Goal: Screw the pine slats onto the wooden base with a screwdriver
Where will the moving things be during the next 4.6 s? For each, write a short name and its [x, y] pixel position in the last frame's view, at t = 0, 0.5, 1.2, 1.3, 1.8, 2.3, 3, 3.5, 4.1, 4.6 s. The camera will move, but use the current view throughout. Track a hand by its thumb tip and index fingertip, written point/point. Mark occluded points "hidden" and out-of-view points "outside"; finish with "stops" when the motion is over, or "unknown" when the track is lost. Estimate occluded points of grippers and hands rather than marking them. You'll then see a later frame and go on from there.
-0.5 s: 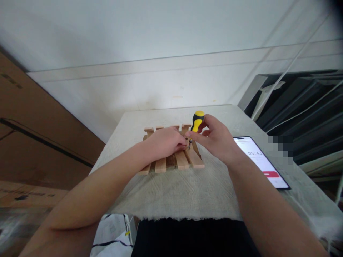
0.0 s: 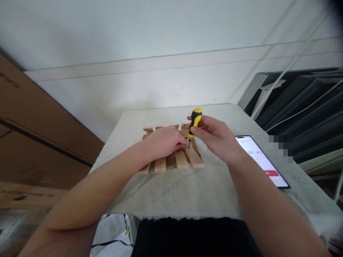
yellow and black screwdriver: [195, 125] [197, 125] [196, 124] [192, 124] [194, 124] [196, 124] [183, 129] [196, 126] [199, 126] [199, 125]
right hand: [189, 128]/[188, 128] [187, 131]/[187, 127] [188, 131]/[190, 129] [190, 130]/[189, 129] [188, 132]/[192, 127] [187, 132]/[190, 124] [189, 132]/[186, 123] [184, 135]/[190, 132] [185, 133]/[192, 131] [189, 130]/[187, 128]

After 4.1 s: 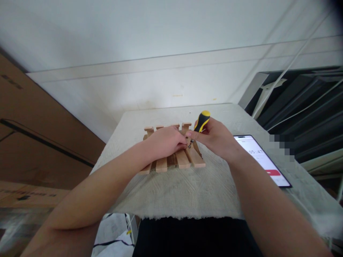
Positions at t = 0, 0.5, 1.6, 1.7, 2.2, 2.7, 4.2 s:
yellow and black screwdriver: [200, 126] [200, 124] [192, 124] [192, 124] [192, 124] [198, 125] [190, 124]

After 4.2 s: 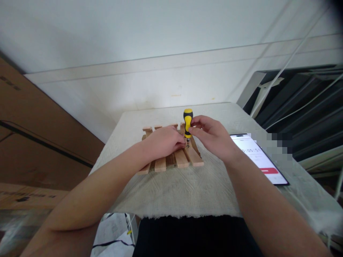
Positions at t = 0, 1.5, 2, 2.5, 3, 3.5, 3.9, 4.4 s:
right hand: [188, 129]/[187, 126] [184, 132]/[189, 129] [187, 133]/[186, 127] [183, 133]/[189, 130] [183, 130]/[190, 127] [186, 128]/[189, 126] [185, 128]/[189, 125] [188, 127]/[189, 125]

